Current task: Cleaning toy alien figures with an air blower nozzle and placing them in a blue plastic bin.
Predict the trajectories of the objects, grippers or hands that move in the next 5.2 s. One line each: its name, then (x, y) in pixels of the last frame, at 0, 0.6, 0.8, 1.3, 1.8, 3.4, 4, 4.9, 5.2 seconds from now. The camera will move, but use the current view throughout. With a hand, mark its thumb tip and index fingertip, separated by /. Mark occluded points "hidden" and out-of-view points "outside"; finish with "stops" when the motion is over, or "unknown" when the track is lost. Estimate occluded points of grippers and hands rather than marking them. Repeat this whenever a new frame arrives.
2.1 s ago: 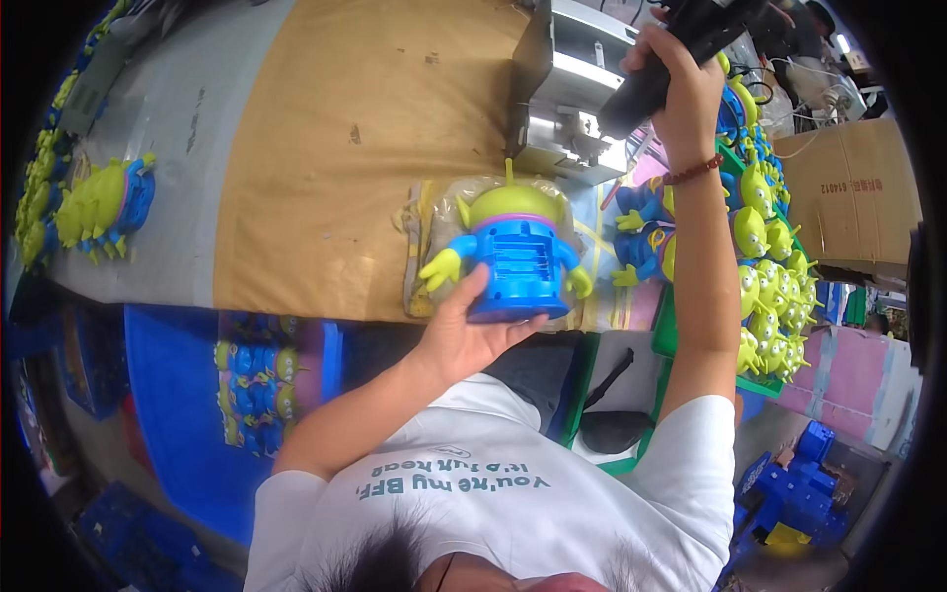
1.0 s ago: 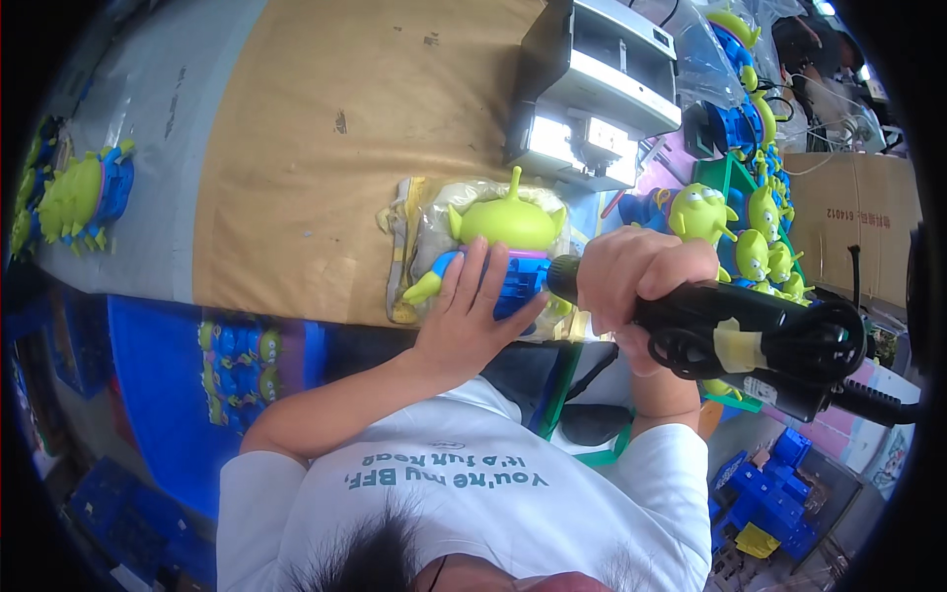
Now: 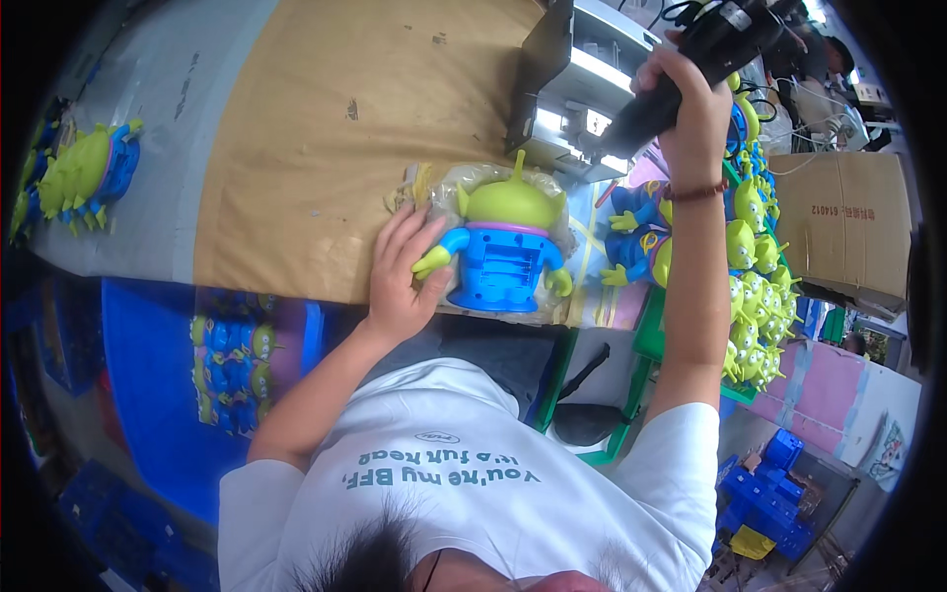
black electric screwdriver: (690, 71) (666, 211) (624, 242) (620, 227) (745, 206) (703, 361) (711, 98) (714, 278) (637, 319)
left hand: (452, 267)/(440, 220) (450, 264)/(447, 223) (452, 268)/(449, 225) (459, 280)/(442, 225) (460, 298)/(443, 235) (457, 300)/(441, 234) (461, 300)/(441, 235) stops
right hand: (663, 54)/(663, 38) (568, 227)/(611, 130) (514, 268)/(559, 187) (517, 267)/(553, 187) (721, 190)/(730, 177) (607, 361)/(643, 318) (672, 81)/(668, 64) (588, 283)/(624, 180) (497, 290)/(506, 266)

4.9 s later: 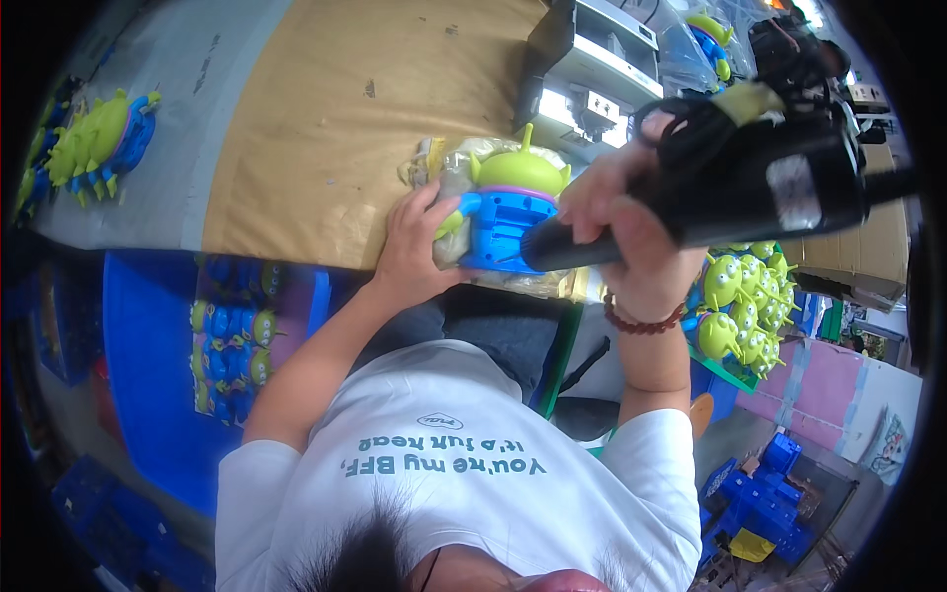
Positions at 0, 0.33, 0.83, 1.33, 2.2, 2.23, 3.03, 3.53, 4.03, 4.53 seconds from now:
black electric screwdriver: (710, 192) (646, 253) (698, 186) (724, 48) (736, 197) (726, 204) (639, 246) (753, 195) (734, 231) (728, 212)
green and blue alien toy: (512, 213) (512, 213) (512, 213) (512, 213) (512, 213) (512, 213) (515, 212) hidden (56, 188) hidden
left hand: (473, 269)/(454, 200) (474, 266)/(457, 200) (472, 269)/(455, 202) (465, 272)/(450, 202) (472, 270)/(454, 201) (473, 269)/(454, 201) (484, 217)/(462, 205) (47, 265)/(53, 255) (72, 207)/(73, 207) (256, 294)/(234, 275)
right hand: (602, 199)/(626, 119) (514, 235)/(525, 203) (578, 199)/(611, 125) (648, 32)/(654, 40) (634, 188)/(655, 118) (612, 212)/(642, 128) (558, 261)/(587, 192) (777, 170)/(769, 157) (740, 208)/(733, 199) (711, 198)/(721, 187)

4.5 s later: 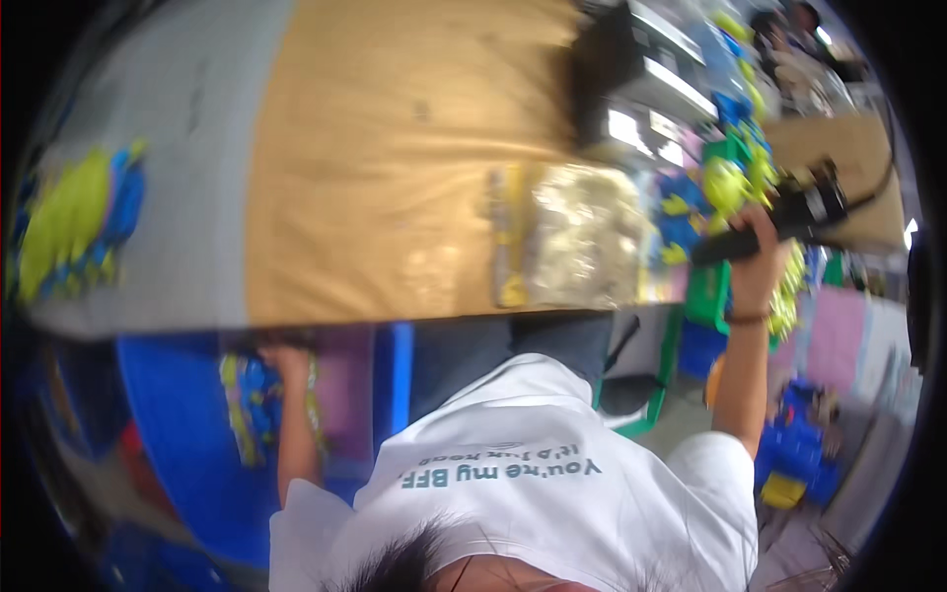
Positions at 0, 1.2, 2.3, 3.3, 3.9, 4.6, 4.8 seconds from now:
black electric screwdriver: (769, 225) (832, 204) (798, 143) (787, 270) (812, 175) (806, 192) (803, 238)
green and blue alien toy: hidden (272, 412) (594, 242) stops
left hand: (288, 337)/(261, 322) (296, 381)/(254, 361) (585, 369)/(585, 330) (601, 286)/(627, 265) (572, 278)/(554, 221) (554, 266)/(546, 224) (555, 263)/(552, 223)
right hand: (758, 216)/(761, 201) (818, 184)/(810, 183) (769, 134)/(757, 108) (719, 281)/(748, 245) (792, 156)/(795, 114) (793, 183)/(785, 122) (768, 232)/(779, 147)

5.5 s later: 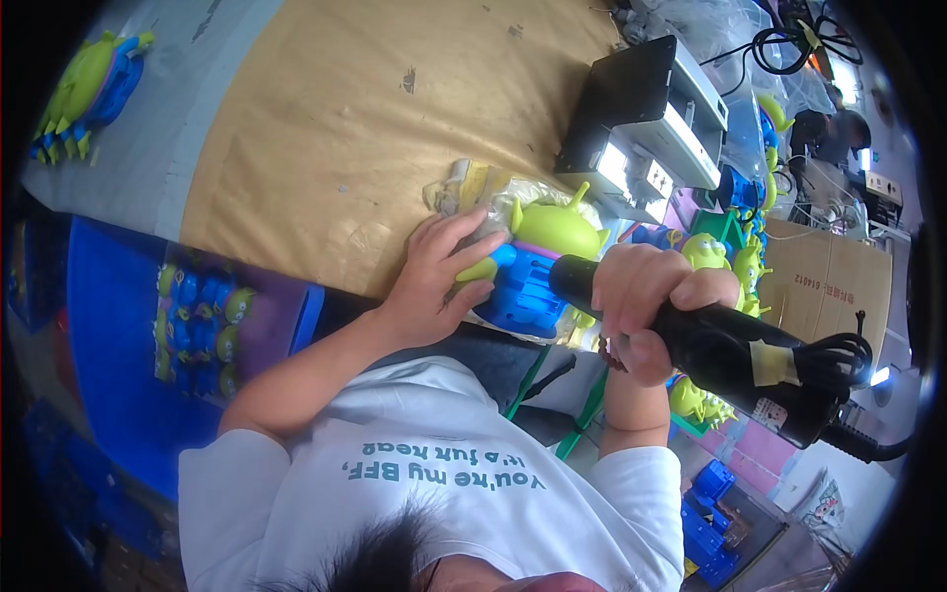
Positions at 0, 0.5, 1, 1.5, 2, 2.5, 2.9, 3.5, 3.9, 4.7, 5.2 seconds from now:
black electric screwdriver: (713, 343) (723, 342) (802, 208) (774, 345) (711, 442) (705, 434) (781, 353) (799, 274) (733, 413) (740, 421) (780, 304)
left hand: (485, 286)/(502, 239) (480, 304)/(505, 247) (481, 314)/(501, 251) (476, 308)/(495, 249) (478, 309)/(494, 249) (477, 309)/(495, 248) (475, 308)/(494, 247) (476, 313)/(499, 250) (479, 310)/(502, 250) (526, 265)/(491, 242) unknown
right hand: (622, 346)/(687, 293) (620, 343)/(671, 294) (787, 176)/(780, 174) (747, 333)/(767, 273) (641, 438)/(694, 397) (627, 430)/(672, 408) (738, 356)/(769, 313) (773, 262)/(776, 220) (623, 414)/(700, 349) (700, 440)/(759, 371) (810, 295)/(809, 269)

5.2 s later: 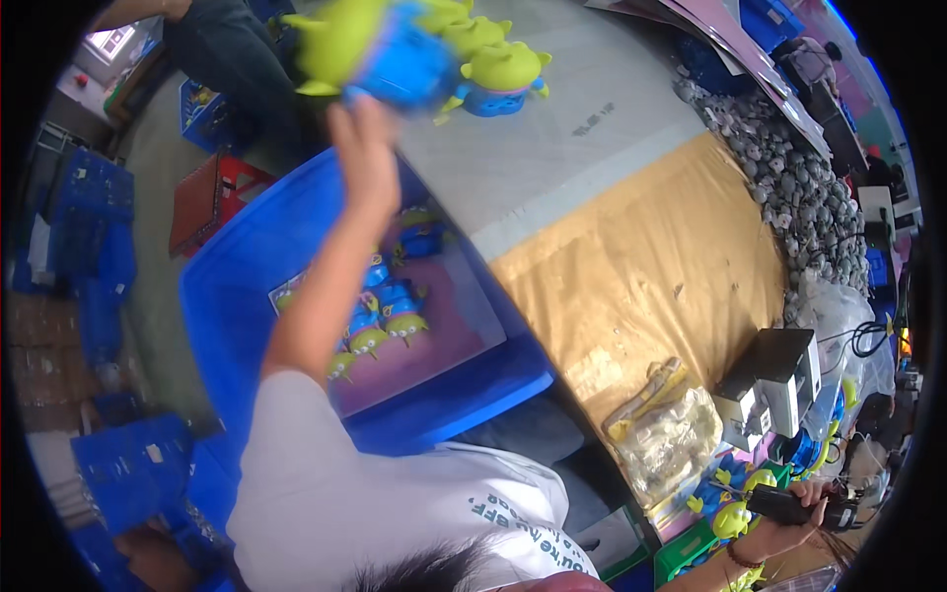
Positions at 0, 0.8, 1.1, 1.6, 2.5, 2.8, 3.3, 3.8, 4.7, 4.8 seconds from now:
black electric screwdriver: (802, 508) (794, 474) (787, 458) (763, 481) (806, 527) (840, 447) (801, 491) (792, 521) (771, 518) (773, 517)
green and blue alien toy: (400, 312) (400, 312) (400, 312) (402, 305) (715, 449) (680, 442) stops
left hand: (360, 99)/(377, 106) (346, 72)/(327, 52) (392, 298)/(368, 277) (418, 303)/(372, 289) (707, 473)/(733, 432) (625, 482)/(651, 469) (618, 462)/(662, 456) (640, 468)/(699, 450) (640, 468)/(695, 441) (641, 468)/(695, 439)
right hand: (822, 502)/(826, 488) (813, 463)/(807, 462) (801, 447)/(803, 432) (779, 473)/(781, 457) (807, 508)/(825, 502) (832, 427)/(831, 426) (810, 481)/(820, 454) (791, 509)/(790, 493) (733, 484)/(755, 481) (734, 487)/(754, 482)

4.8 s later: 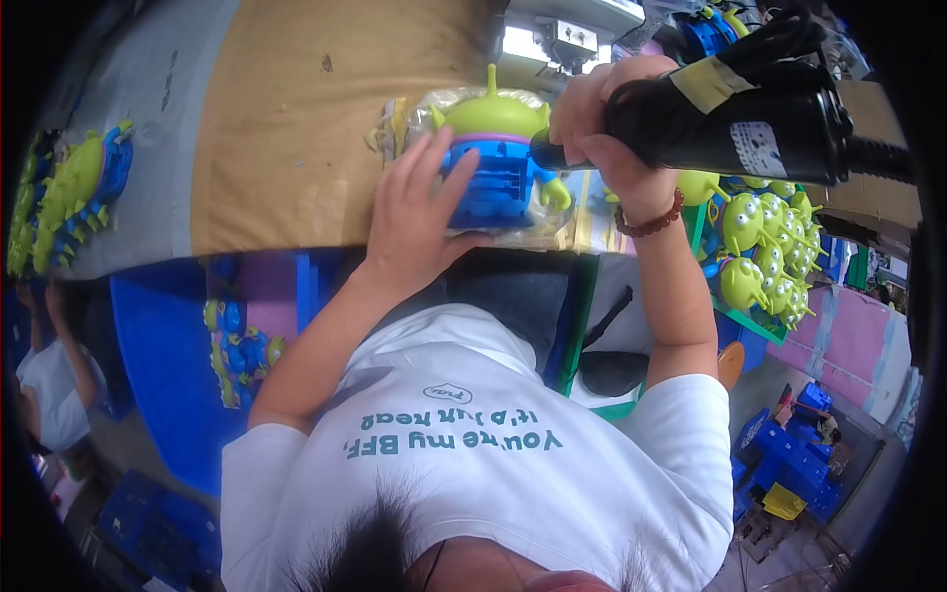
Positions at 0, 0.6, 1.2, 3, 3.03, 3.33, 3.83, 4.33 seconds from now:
black electric screwdriver: (700, 127) outside (642, 5) outside outside (746, 106) (709, 239) (716, 164)
left hand: (474, 231)/(464, 147) (434, 194)/(420, 147) (432, 192)/(427, 148) (457, 232)/(423, 161) stops
right hand: (559, 145)/(576, 107) outside (551, 20)/outside outside outside (676, 113)/(670, 22) (594, 267)/(627, 183) (627, 194)/(649, 123)

